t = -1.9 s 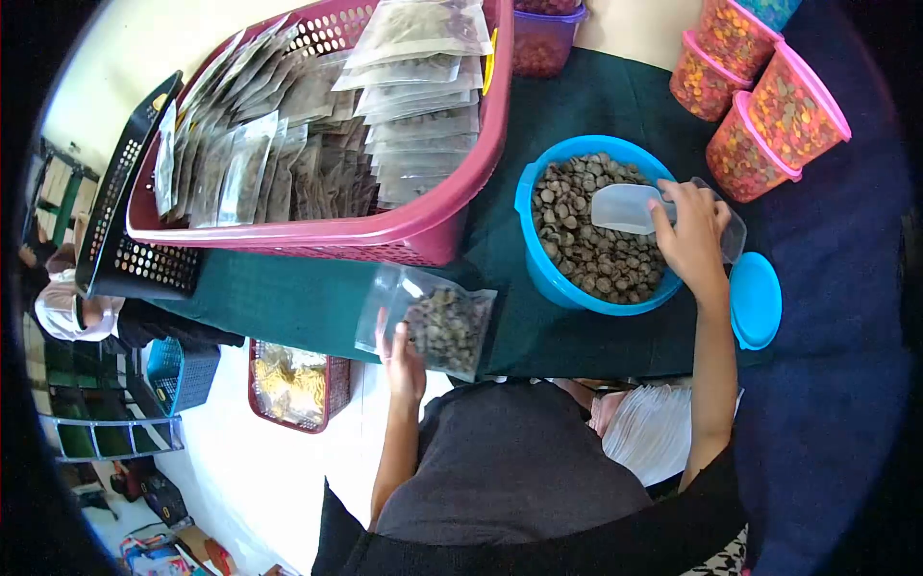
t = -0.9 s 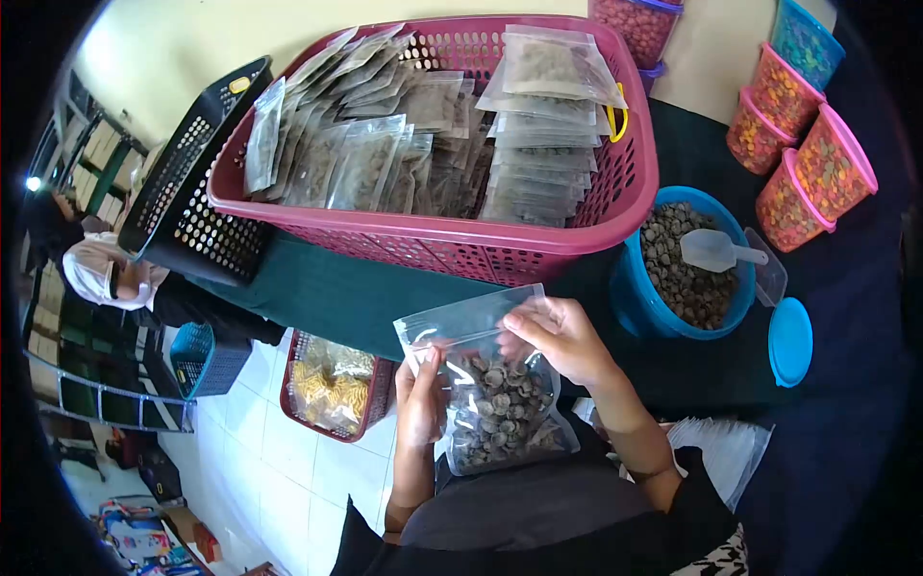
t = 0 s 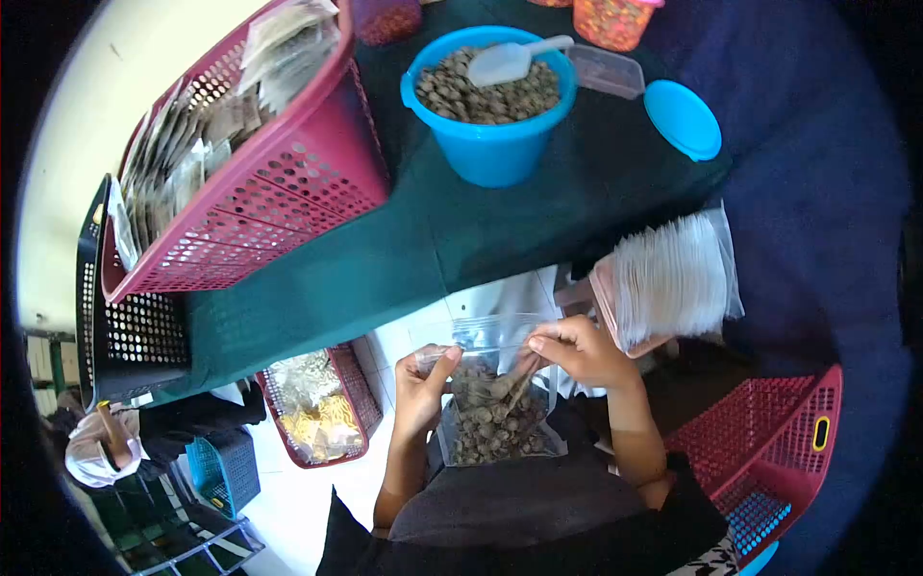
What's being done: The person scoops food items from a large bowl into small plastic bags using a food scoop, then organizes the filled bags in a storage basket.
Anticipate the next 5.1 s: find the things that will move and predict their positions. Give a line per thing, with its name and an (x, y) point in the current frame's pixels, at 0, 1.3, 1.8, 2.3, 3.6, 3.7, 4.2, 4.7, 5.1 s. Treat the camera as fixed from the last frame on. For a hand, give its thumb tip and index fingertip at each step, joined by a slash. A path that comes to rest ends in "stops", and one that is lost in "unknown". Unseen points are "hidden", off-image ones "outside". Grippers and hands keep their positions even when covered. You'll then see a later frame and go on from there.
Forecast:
clear zip bag filled with brown snacks: (495, 396) (350, 370) (336, 352) (395, 332) (390, 302) (371, 323) (299, 356) (288, 387) (292, 365)
left hand: (448, 348)/(459, 351) (341, 332)/(344, 335) (290, 311)/(340, 311) (378, 291)/(382, 293) (402, 346)/(392, 329) (383, 358)/(371, 339) (284, 404)/(275, 378) (287, 421)/(285, 392) (304, 392)/(297, 373)
right hand: (530, 345)/(520, 354) (355, 329)/(360, 332) (339, 315)/(360, 315) (393, 288)/(403, 289) (411, 337)/(388, 295) (391, 351)/(370, 311) (302, 382)/(294, 349) (279, 394)/(280, 367) (323, 370)/(331, 365)

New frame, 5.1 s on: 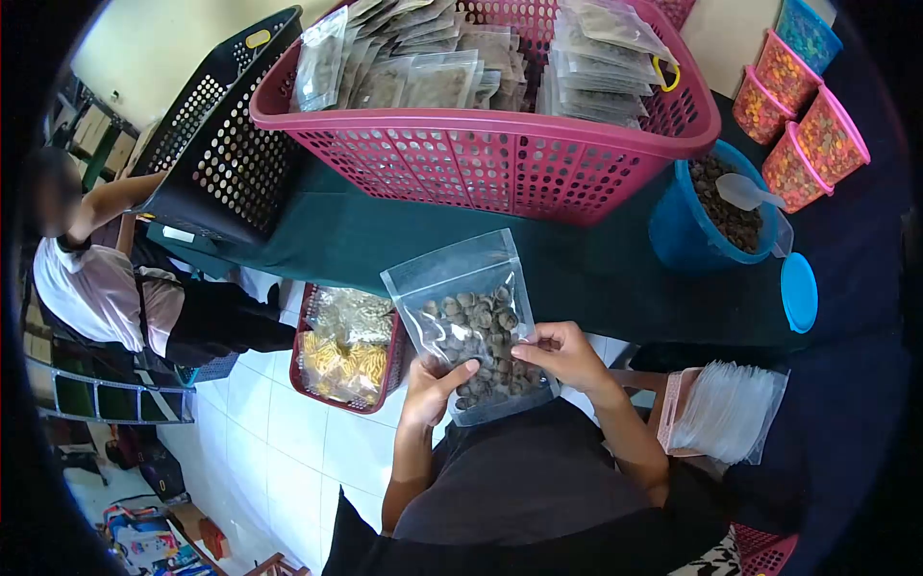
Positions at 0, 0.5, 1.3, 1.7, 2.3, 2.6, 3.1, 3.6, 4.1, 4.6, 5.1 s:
clear zip bag filled with brown snacks: (473, 330) (540, 340) (574, 314) (572, 320) (577, 332) (583, 319) (591, 310) (573, 350) (382, 177) (550, 13) (617, 9)
left hand: (474, 363)/(468, 338) (519, 354)/(517, 336) (539, 366)/(547, 374) (549, 351)/(553, 357) (555, 349)/(545, 350) (557, 359)/(557, 354) (529, 365)/(509, 351) (575, 371)/(563, 363) (344, 225)/(321, 181) outside outside
right hand: (515, 354)/(516, 352) (575, 334)/(558, 314) (605, 320)/(598, 302) (611, 329)/(601, 318) (608, 340)/(598, 330) (621, 331)/(614, 318) (629, 330)/(618, 310) (628, 332)/(612, 329) (723, 267)/(702, 250) (690, 19)/(669, 13) (739, 52)/(736, 45)

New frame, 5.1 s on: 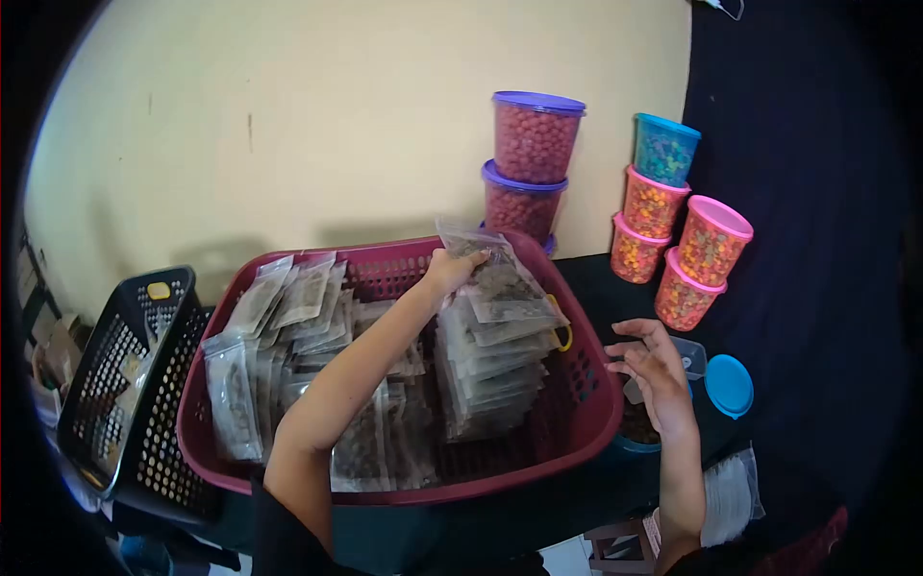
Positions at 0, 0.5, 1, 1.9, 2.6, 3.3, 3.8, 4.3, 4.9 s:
empty clear zip bag: hidden hidden hidden hidden hidden (679, 518) (690, 514) (712, 486) (679, 485)
left hand: (487, 251)/(481, 257) (497, 266)/(446, 253) (481, 263)/(450, 242) outside/(638, 560) (667, 518)/(661, 521) (676, 513)/(674, 514) (680, 509)/(677, 512) (708, 508)/(707, 499) (696, 523)/(673, 452)
right hand: (631, 352)/(626, 326) (669, 425)/(672, 400) (689, 506)/(691, 489) (677, 570)/(682, 560) (669, 553)/(673, 550) (665, 531)/(672, 526) (694, 520)/(686, 534) (715, 478)/(713, 463) (682, 477)/(681, 465)

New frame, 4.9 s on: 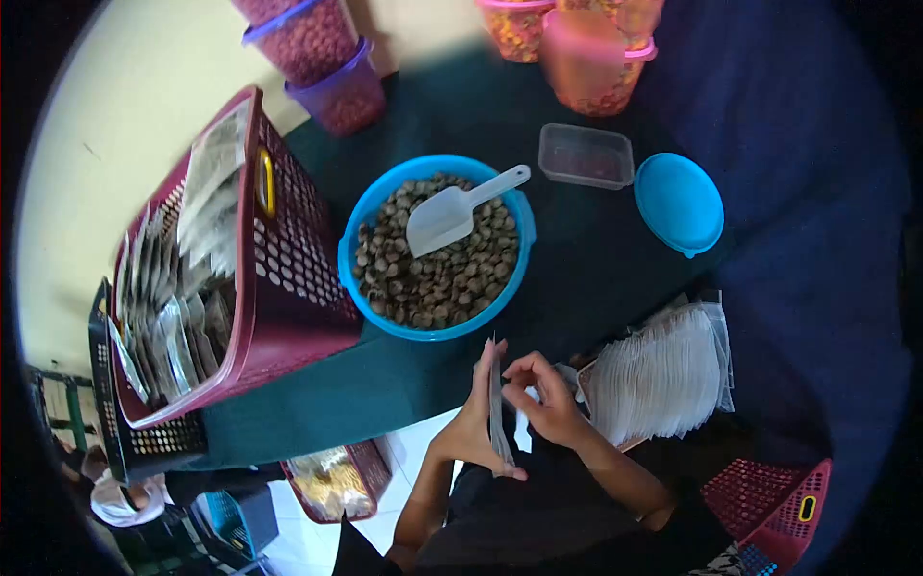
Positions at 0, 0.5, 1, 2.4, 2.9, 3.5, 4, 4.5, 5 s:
translucent white plastic scoop: (454, 215) (454, 215) (454, 215) (454, 215) (454, 215) (454, 215) (451, 217) (372, 376) (358, 423)
empty clear zip bag: (498, 406) (443, 419) (395, 439) (400, 398) (393, 417) (344, 457) (362, 418) (382, 397) (376, 414)
left hand: (528, 474)/(489, 344) (477, 477)/(425, 363) (428, 488)/(353, 395) (371, 415)/(368, 416) (438, 465)/(336, 376) (405, 484)/(291, 428) (427, 447)/(307, 394) (444, 420)/(324, 380) (432, 425)/(327, 405)
right hand: (505, 392)/(513, 365) (440, 410)/(441, 410) (405, 434)/(403, 436) (395, 411)/(410, 410) (393, 417)/(413, 415) (417, 304)/(435, 301) (505, 165)/(511, 188) (432, 306)/(442, 319) (369, 437)/(373, 432)

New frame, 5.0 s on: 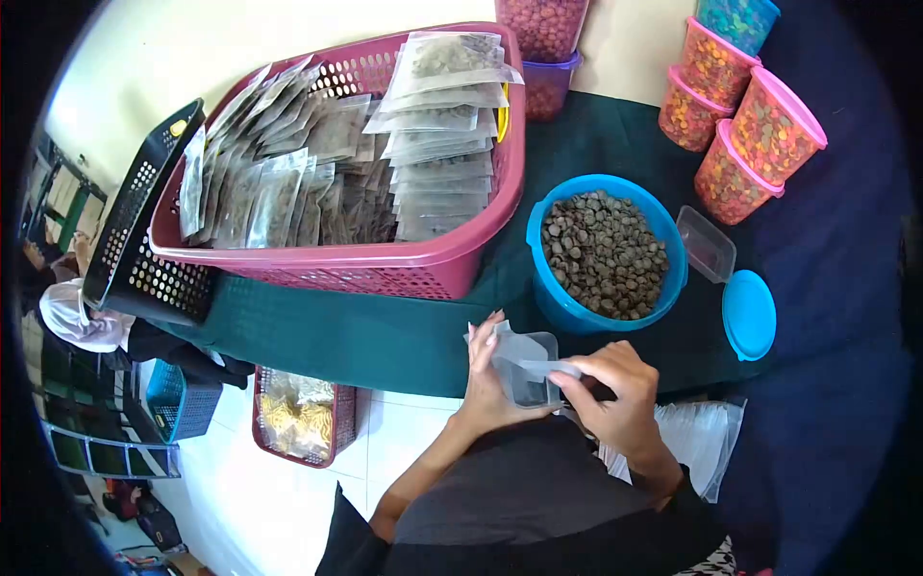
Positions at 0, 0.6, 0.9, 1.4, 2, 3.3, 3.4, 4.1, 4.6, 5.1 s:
translucent white plastic scoop: (534, 366) (510, 417) (512, 399) (538, 401) (585, 374) (509, 382) (495, 383) (508, 372) (549, 373) (538, 359)
empty clear zip bag: (524, 367) (508, 403) (499, 398) (454, 383) (531, 376) (513, 361) (498, 364) (502, 365) (547, 354) (540, 348)
left hand: (555, 399)/(494, 338) (514, 443)/(518, 369) (509, 436)/(498, 363) (462, 426)/(415, 328) (559, 416)/(494, 330) (511, 387)/(477, 348) (467, 370)/(454, 347) (441, 356)/(454, 340) (489, 351)/(508, 347) (502, 347)/(509, 345)
right hand: (552, 382)/(565, 376) (529, 440)/(536, 432) (537, 423)/(544, 418) (596, 465)/(603, 459) (627, 401)/(636, 397) (497, 403)/(509, 403) (475, 406)/(484, 402) (494, 393)/(505, 391) (598, 373)/(606, 377) (564, 361)/(578, 366)

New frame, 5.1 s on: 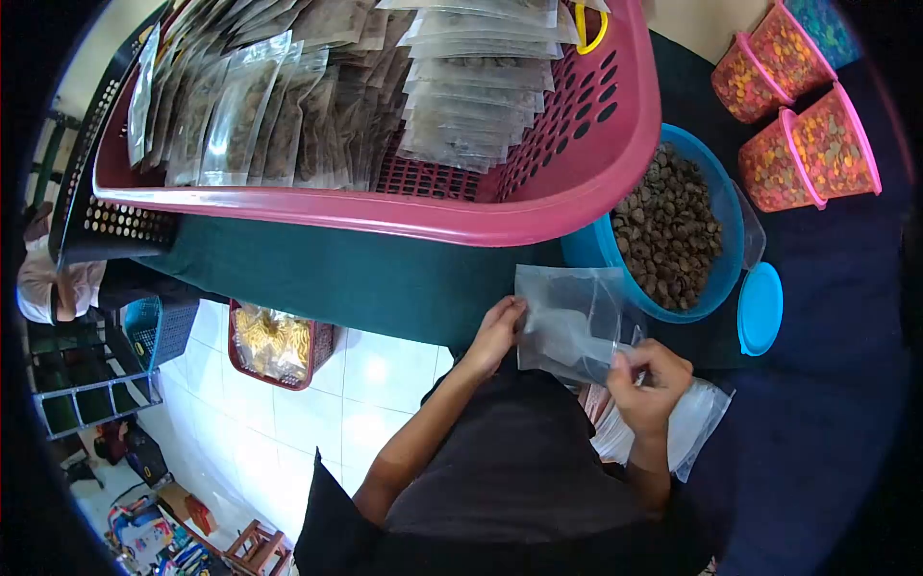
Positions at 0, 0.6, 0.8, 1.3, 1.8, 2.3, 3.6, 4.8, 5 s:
translucent white plastic scoop: (573, 338) (568, 332) (566, 331) (582, 344) (657, 366) (727, 157) (690, 133) (698, 228) (729, 224)
left hand: (521, 302)/(527, 299) (518, 308)/(502, 275) (549, 354)/(522, 273) (582, 364)/(549, 274) (591, 375)/(539, 270) (593, 379)/(537, 277) (571, 383)/(561, 277) (585, 374)/(541, 289) (586, 376)/(542, 290)
right hand: (614, 359)/(627, 368) (581, 343)/(598, 354) (577, 344)/(594, 354) (568, 358)/(584, 363) (684, 392)/(691, 373) (803, 163)/(783, 158) (764, 116)/(739, 117) (734, 144)/(712, 176) (769, 147)/(744, 179)

